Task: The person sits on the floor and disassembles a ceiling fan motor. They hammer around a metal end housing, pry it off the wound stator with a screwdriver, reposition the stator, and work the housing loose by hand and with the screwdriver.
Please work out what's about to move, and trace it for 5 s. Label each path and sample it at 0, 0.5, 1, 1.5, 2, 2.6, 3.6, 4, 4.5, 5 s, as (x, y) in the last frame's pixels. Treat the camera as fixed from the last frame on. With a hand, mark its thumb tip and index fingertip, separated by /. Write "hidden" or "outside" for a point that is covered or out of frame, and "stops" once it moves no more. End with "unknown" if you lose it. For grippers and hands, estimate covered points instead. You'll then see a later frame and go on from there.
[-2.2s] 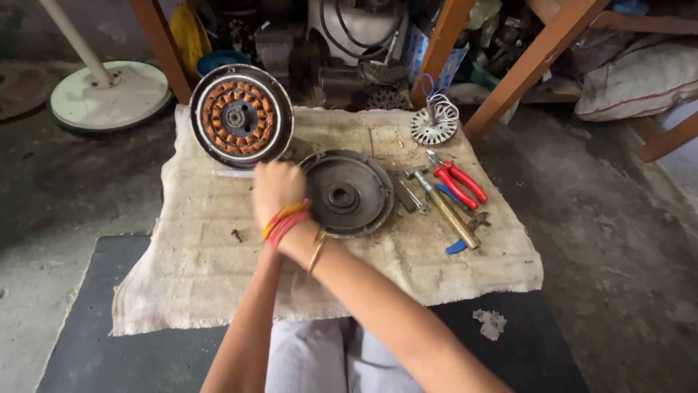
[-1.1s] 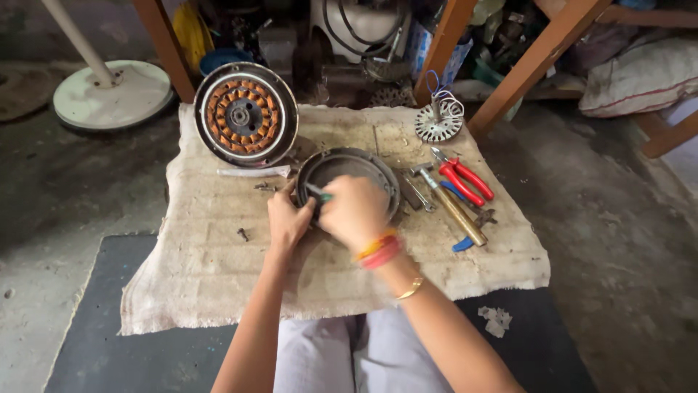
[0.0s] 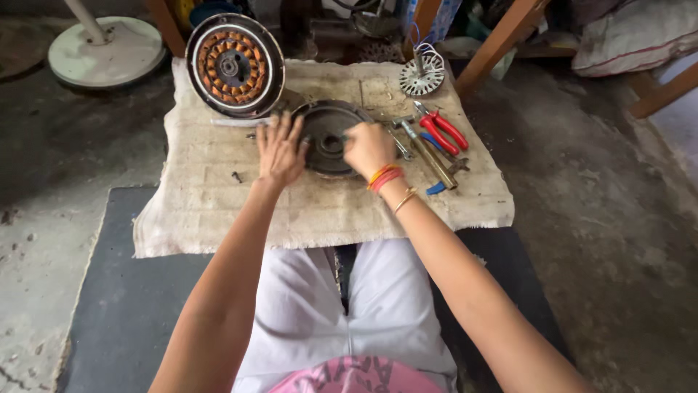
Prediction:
round metal motor end cover: (332, 139) (332, 145) (334, 151) (333, 152) (334, 153) (342, 155) (341, 159) (342, 164) (335, 147) (339, 166)
green-handled screwdriver: (347, 138) (351, 127) (339, 114) (345, 114) (359, 113) (379, 113) stops
left hand: (310, 138)/(299, 105) (313, 148)/(298, 115) (314, 159)/(300, 126) (311, 166)/(293, 130) (337, 187)/(293, 137) (310, 163)/(308, 139) (297, 173)/(320, 145) (292, 184)/(319, 149) (294, 146)/(291, 111) (270, 97)/(262, 97)
right hand: (342, 139)/(341, 130) (344, 147)/(343, 136) (345, 155)/(344, 145) (347, 165)/(344, 154) (366, 155)/(364, 143) (367, 141)/(376, 138) (384, 159)/(381, 140) (383, 161)/(378, 144) (373, 136)/(383, 142) (376, 151)/(383, 145)

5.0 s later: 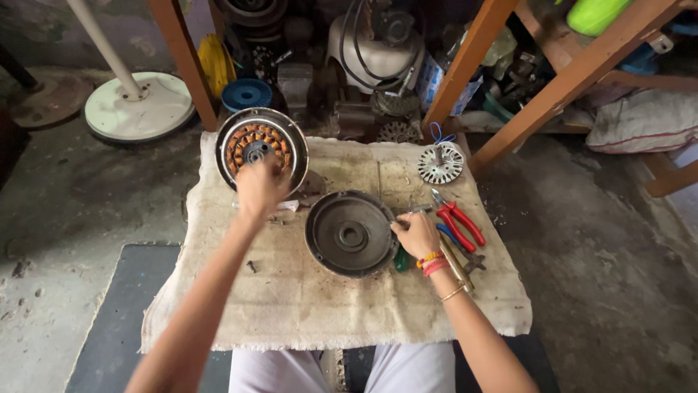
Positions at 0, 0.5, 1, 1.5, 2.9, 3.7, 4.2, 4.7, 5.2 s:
round metal motor end cover: (351, 233) (352, 234) (352, 234) (352, 234) (389, 176) stops
fan motor housing with copper-wound stator: (260, 153) (262, 157) (264, 163) (264, 163) (277, 155) (325, 208) (315, 206) stops
green-handled screwdriver: (402, 252) (402, 252) (402, 252) (402, 252) hidden hidden hidden (427, 241) (428, 213)
left hand: (289, 167)/(282, 165) (301, 125)/(288, 103) (300, 133)/(289, 110) (301, 131)/(290, 106) (266, 163)/(234, 138) (307, 215)/(279, 203) (298, 212)/(277, 197) (301, 213)/(275, 204) (300, 190)/(260, 150)
right hand: (389, 221)/(397, 214) (406, 233)/(409, 216) (403, 237)/(414, 225) (361, 194)/(366, 190) (297, 165)/(319, 127) (371, 200)/(373, 181) (381, 209)/(377, 200) (413, 220)/(421, 210) (421, 183)/(414, 182)

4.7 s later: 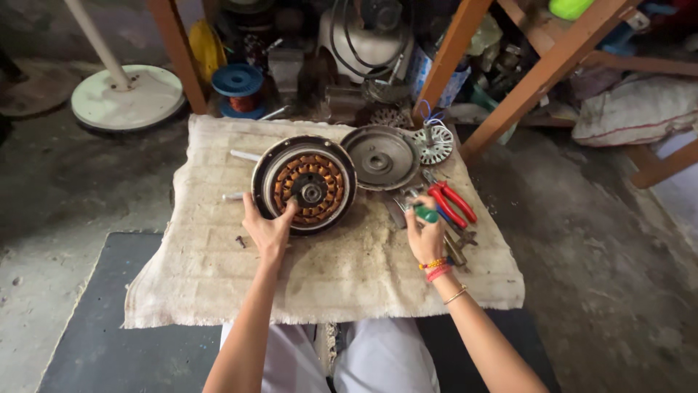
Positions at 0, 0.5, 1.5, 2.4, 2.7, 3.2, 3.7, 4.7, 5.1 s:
green-handled screwdriver: (419, 211) (422, 181) (391, 173) (386, 160) (381, 144) (385, 157) (389, 163) (387, 178) (386, 155)
left hand: (292, 198)/(266, 190) (291, 173)/(250, 132) (304, 165)/(304, 143) (311, 158)/(310, 136) (317, 155)/(314, 134) (311, 157)/(310, 135) stops
right hand: (405, 205)/(412, 196) (412, 168)/(406, 168) (361, 164)/(358, 160) (355, 158)/(354, 156) (354, 146)/(355, 144) (353, 151)/(351, 153) (355, 156)/(355, 157) (359, 164)/(362, 168) (359, 151)/(360, 153)

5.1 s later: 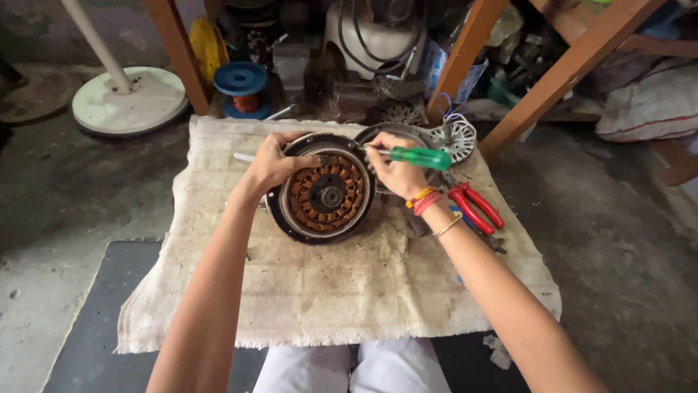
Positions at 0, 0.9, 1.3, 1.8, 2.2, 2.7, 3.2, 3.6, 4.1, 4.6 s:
green-handled screwdriver: (400, 155) (396, 149) (415, 181) (417, 178) (419, 171) (407, 234) (402, 231) (399, 234) (408, 230) (413, 218)
right hand: (371, 151)/(372, 153) (359, 145)/(354, 143) (379, 170)/(377, 169) (376, 171)/(375, 173) (370, 167)/(371, 173) (379, 203)/(380, 203) (374, 206)/(377, 208) (374, 209)/(375, 213) (375, 206)/(376, 212) (375, 201)/(374, 208)

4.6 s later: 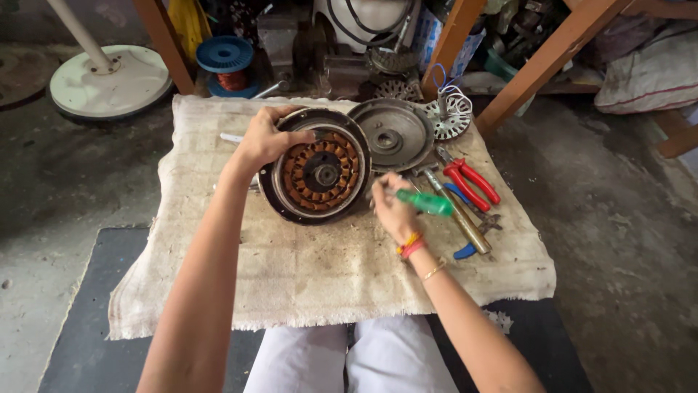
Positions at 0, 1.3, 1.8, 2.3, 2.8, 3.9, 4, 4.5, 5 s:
green-handled screwdriver: (409, 198) (400, 216) (393, 219) (398, 208) (405, 195) (410, 191) (408, 193) (405, 203) (392, 212)
left hand: (310, 138)/(308, 116) (311, 138)/(308, 114) (313, 136)/(309, 113) (315, 135)/(314, 109) (318, 130)/(318, 105) (318, 131)/(317, 105) stops
right hand: (369, 181)/(369, 188) (370, 186)/(370, 189) (365, 194)/(366, 198) (363, 190)/(364, 196) (362, 180)/(362, 187) (364, 179)/(364, 185) (369, 173)/(370, 180) (362, 187)/(359, 196) (356, 191)/(357, 199)

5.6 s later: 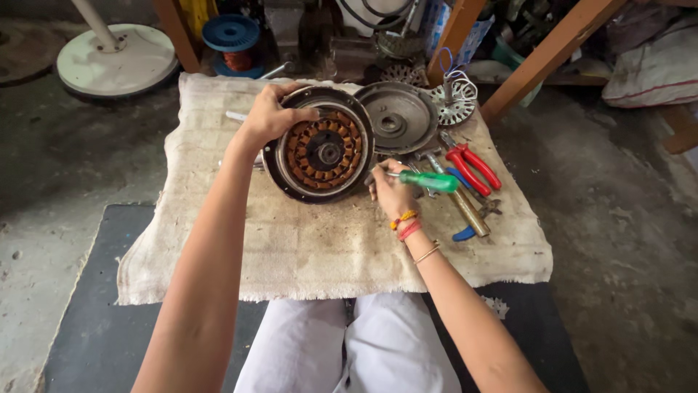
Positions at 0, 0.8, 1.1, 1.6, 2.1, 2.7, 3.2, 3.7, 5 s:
green-handled screwdriver: (412, 178) (408, 189) (410, 183) (398, 193) (414, 181) (405, 195) (410, 178) (393, 197) (412, 174)
right hand: (369, 165)/(366, 173) (364, 172)/(363, 181) (365, 171)/(363, 181) (358, 172)/(358, 178) (369, 164)/(367, 172) (365, 169)/(364, 175) (364, 165)/(364, 171) (353, 177)/(353, 184) (363, 166)/(363, 173)

